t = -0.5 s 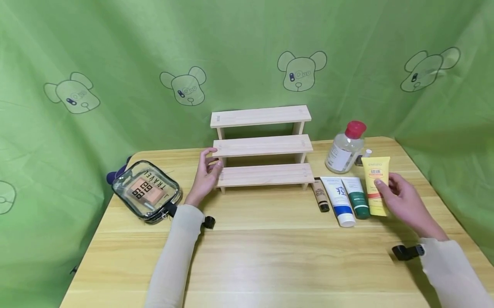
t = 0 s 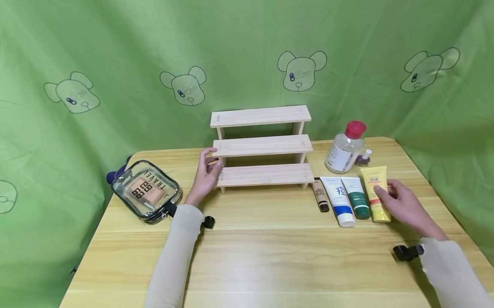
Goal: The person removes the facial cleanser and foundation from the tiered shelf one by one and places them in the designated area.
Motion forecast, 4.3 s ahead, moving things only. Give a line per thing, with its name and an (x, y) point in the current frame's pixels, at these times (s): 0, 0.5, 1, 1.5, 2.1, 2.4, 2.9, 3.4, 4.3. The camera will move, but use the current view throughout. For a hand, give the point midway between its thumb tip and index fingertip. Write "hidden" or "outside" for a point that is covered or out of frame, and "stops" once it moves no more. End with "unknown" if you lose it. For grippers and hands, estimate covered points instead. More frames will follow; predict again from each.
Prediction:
right hand: (391, 183) (391, 184) (393, 187) (391, 187) (378, 180) (371, 178) (345, 182) (326, 198) (325, 193)

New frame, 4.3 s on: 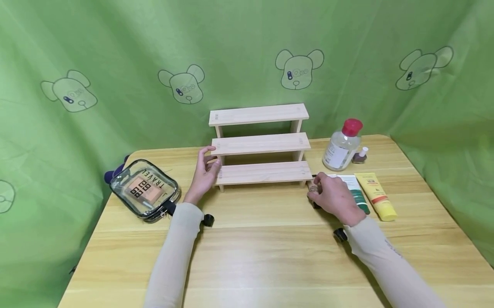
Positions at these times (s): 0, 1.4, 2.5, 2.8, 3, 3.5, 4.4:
small beige foundation tube: (313, 190) (316, 165) (312, 168) stops
white and blue cleanser tube: (330, 176) (330, 176) (331, 197) (330, 212) stops
green and white cleanser tube: (357, 194) (357, 194) (357, 194) (357, 194) (357, 194) (352, 190) (346, 212)
right hand: (323, 190) (326, 168) (340, 194) (338, 207) (335, 207) (358, 191) (379, 193)

